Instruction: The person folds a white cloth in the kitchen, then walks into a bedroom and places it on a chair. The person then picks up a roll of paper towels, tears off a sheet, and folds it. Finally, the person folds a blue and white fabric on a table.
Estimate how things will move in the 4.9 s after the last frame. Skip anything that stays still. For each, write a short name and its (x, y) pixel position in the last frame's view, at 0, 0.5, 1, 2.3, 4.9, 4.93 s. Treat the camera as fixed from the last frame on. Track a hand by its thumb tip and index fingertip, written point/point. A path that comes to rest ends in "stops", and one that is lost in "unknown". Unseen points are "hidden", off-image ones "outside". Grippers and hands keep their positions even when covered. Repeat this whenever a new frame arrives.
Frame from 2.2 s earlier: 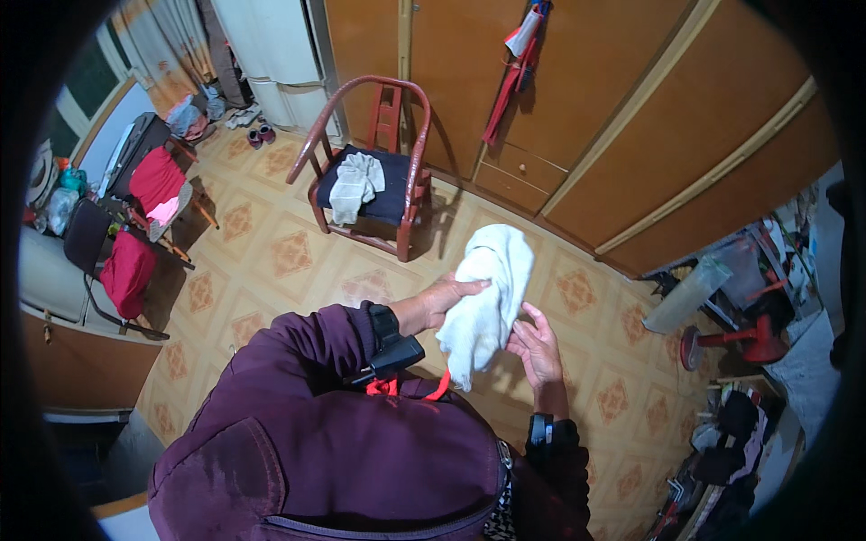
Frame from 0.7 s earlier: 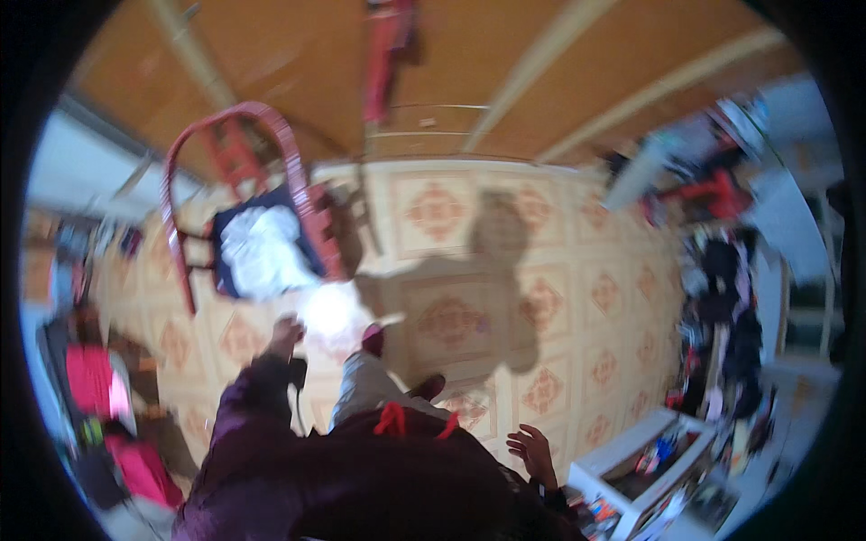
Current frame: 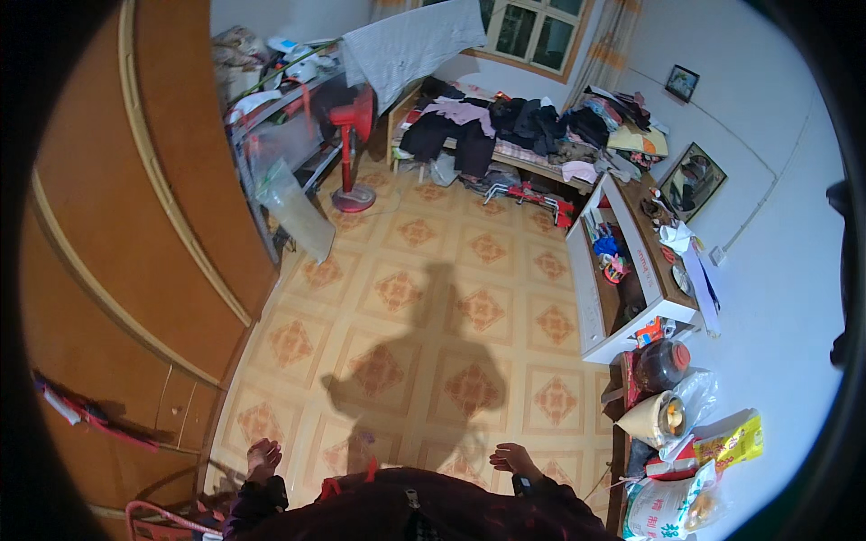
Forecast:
metal bowl with white paste: (681, 279) (681, 279) (681, 279) (681, 279) (476, 149) (469, 148)
wooden chopsticks: hidden hidden (683, 283) (683, 283) (471, 151) (464, 151)
left hand: (263, 441)/(264, 439) (322, 313)/(324, 312) (444, 205)/(447, 205) (526, 208)/(527, 210) (406, 259)/(407, 259) (401, 258)/(403, 258)
right hand: (496, 451)/(496, 448) (530, 400)/(526, 399) (558, 417)/(556, 419) (664, 292)/(662, 293) (498, 150)/(494, 151) (492, 148)/(488, 150)

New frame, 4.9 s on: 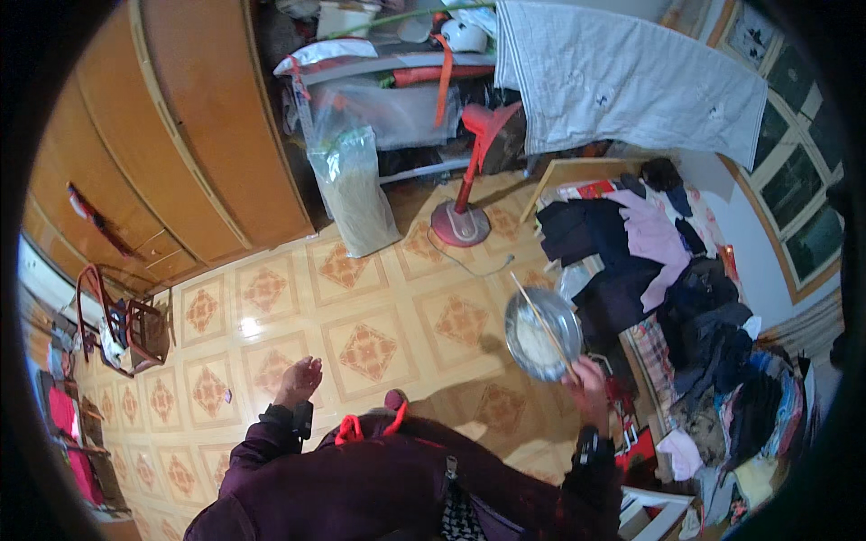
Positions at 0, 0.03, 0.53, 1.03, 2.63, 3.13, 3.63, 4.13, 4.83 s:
metal bowl with white paste: (543, 333) (534, 322) (457, 194) (423, 83) (393, 50) (393, 50) hidden hidden hidden
wooden chopsticks: (544, 325) (535, 315) (461, 194) (428, 86) (451, 167) hidden hidden hidden hidden
left hand: (306, 359)/(309, 359) (302, 353)/(306, 354) (281, 313)/(284, 312) (266, 279)/(271, 278) (280, 208)/(284, 207) (377, 189)/(378, 192) (497, 252)/(497, 257) (589, 335)/(587, 338) (701, 441)/(700, 444)
right hand: (579, 367)/(578, 358) (573, 355)/(571, 348) (503, 216)/(500, 216) (459, 102)/(457, 102) (450, 189)/(451, 190) (453, 464)/(444, 462) (409, 481)/(406, 480) (409, 498)/(407, 496) outside

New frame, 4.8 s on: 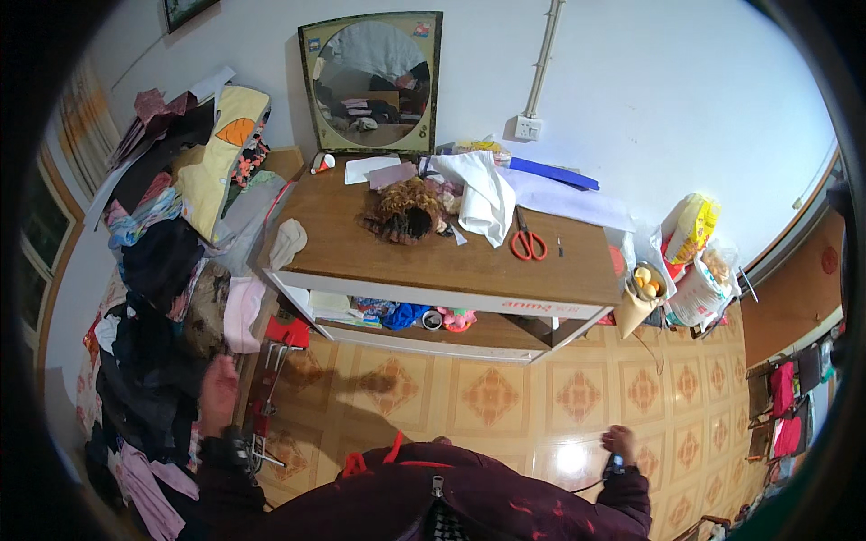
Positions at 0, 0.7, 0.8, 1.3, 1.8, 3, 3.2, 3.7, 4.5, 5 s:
plastic packet with yellow label: (482, 150) (482, 150) (482, 150) (482, 150) (470, 149) (479, 157) (492, 153) (464, 124) (265, 190) (277, 200)
left hand: (215, 364)/(219, 360) (150, 131)/(150, 127) (169, 121)/(170, 119) (288, 127)/(291, 125) (324, 190)/(323, 189) (312, 258)/(312, 259) (312, 250)/(312, 249) (338, 189)/(341, 190) (256, 187)/(267, 186) (259, 200)/(261, 201)
right hand: (612, 430)/(611, 428) (836, 322)/(835, 321) (841, 292)/(840, 291) (598, 152)/(595, 151) (490, 168)/(484, 144) (493, 169)/(486, 146) (504, 162)/(494, 137) (474, 125)/(475, 119) (330, 162)/(339, 162) (392, 185)/(396, 188)

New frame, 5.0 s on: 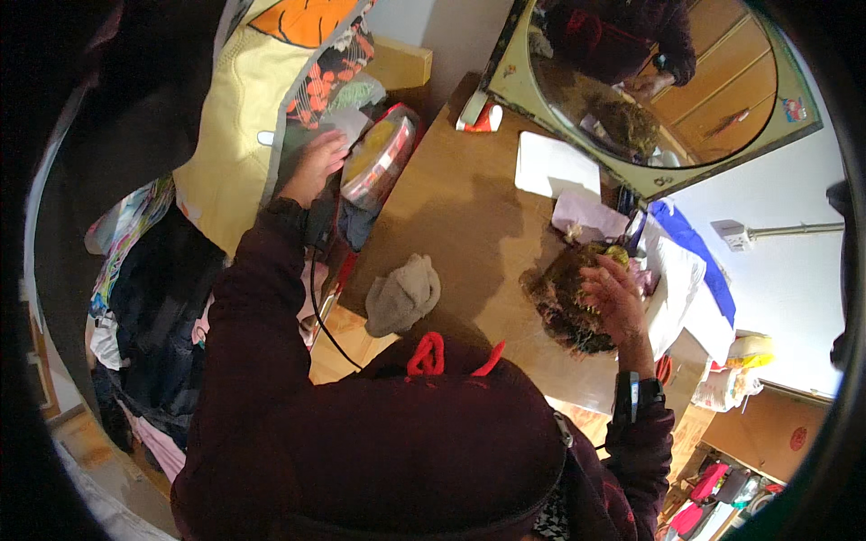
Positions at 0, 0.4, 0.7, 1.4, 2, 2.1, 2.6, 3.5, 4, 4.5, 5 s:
beige cloth bundle: (403, 295) (403, 295) (404, 298) (442, 263) (426, 262) (419, 277) (313, 325) (289, 247) (351, 151) (350, 150) (366, 156)
brown and gold knitted slippers: (574, 298) (574, 298) (574, 298) (579, 289) (649, 302) (603, 289) (411, 168) (338, 201) stops
left hand: (341, 140)/(342, 133) (401, 270)/(408, 240) (400, 276)/(404, 255) (409, 216)/(429, 213) (397, 203)/(418, 207) (387, 215)/(408, 214) (279, 284)/(302, 271) (263, 215)/(282, 189) (334, 158)/(329, 141) (325, 155)/(323, 144) (315, 164)/(310, 146)
right hand: (605, 273)/(599, 259) (584, 283)/(580, 268) (603, 297)/(624, 273) (583, 307)/(596, 289) (661, 287)/(659, 266) (626, 267)/(623, 249) (445, 149)/(437, 127) (485, 208)/(480, 201) (588, 291)/(585, 282) (585, 295)/(581, 286) (592, 309)/(586, 302)

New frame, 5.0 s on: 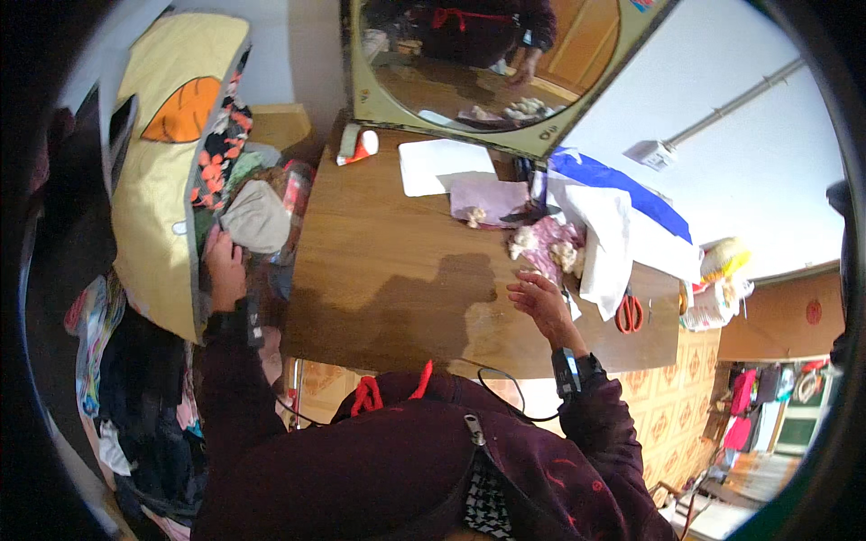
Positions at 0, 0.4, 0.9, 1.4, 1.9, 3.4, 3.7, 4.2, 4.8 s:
cream cotton wad: (564, 256) (563, 254) (557, 258) (575, 270) (595, 280) (489, 254) (492, 243) (430, 275) (412, 282)
mauve fabric square: (489, 202) (489, 202) (489, 202) (480, 205) (507, 230) (520, 281) stops
small black fabric scrap: hidden hidden hidden (534, 292) (534, 292) (534, 292) (534, 292) (534, 292) (546, 256)
left hand: (233, 239)/(226, 223) (259, 167)/(258, 155) (472, 220)/(470, 206) (464, 237)/(465, 226) (507, 251)/(509, 237) (437, 260)/(440, 260) (449, 237)/(468, 238) (417, 251)/(430, 237) (394, 251)/(410, 250)
right hand: (526, 281)/(519, 277) (562, 266)/(561, 260) (561, 261)/(560, 252) (578, 278)/(573, 265) (597, 282)/(595, 268) (499, 250)/(493, 237) (505, 249)/(495, 234) (510, 256)/(507, 238) (543, 269)/(543, 262)

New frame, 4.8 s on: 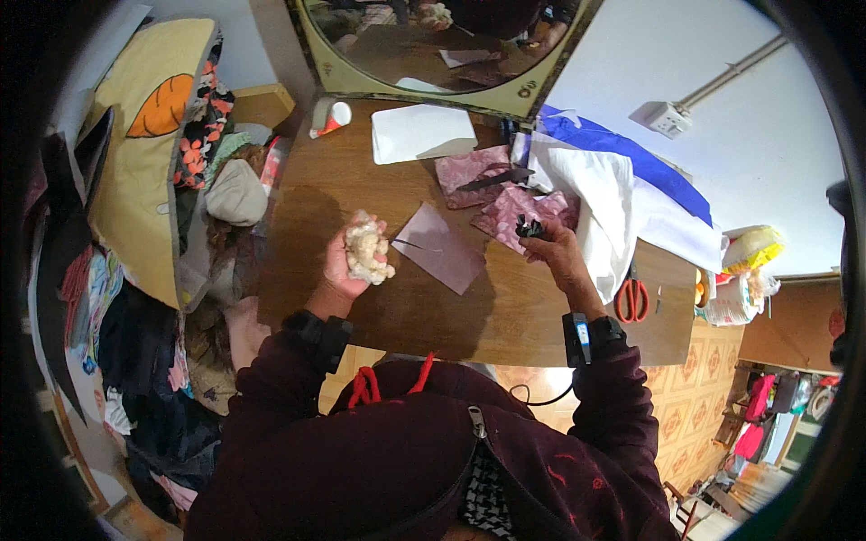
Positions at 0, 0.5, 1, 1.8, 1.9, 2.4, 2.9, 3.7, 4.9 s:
cream cotton wad: (367, 252) (397, 248) (373, 258) (469, 248) (500, 253) (508, 284) (531, 267) (552, 251) (451, 288)
mauve fabric square: (438, 248) (438, 248) (434, 260) (531, 295) stops
small black fabric scrap: (530, 229) (544, 273) (475, 262) (641, 406) (631, 422) hidden hidden hidden hidden
white paper towel roll: (599, 223) (599, 223) (599, 223) (599, 223) (599, 223) (591, 230) (620, 239) (610, 236) (557, 244)
left hand: (352, 220)/(370, 220) (388, 211)/(402, 223) (367, 228)/(381, 218) (474, 213)/(479, 213) (509, 218)/(507, 220) (518, 252)/(510, 237) (544, 239)/(539, 235) (579, 226)/(564, 227) (474, 247)/(478, 243)
right hand: (524, 242)/(525, 234) (540, 284)/(539, 276) (477, 277)/(474, 263) (653, 390)/(657, 378) (667, 356)/(671, 344) (589, 221)/(588, 211) (626, 215)/(623, 217) (665, 249)/(670, 238) (543, 233)/(543, 215)

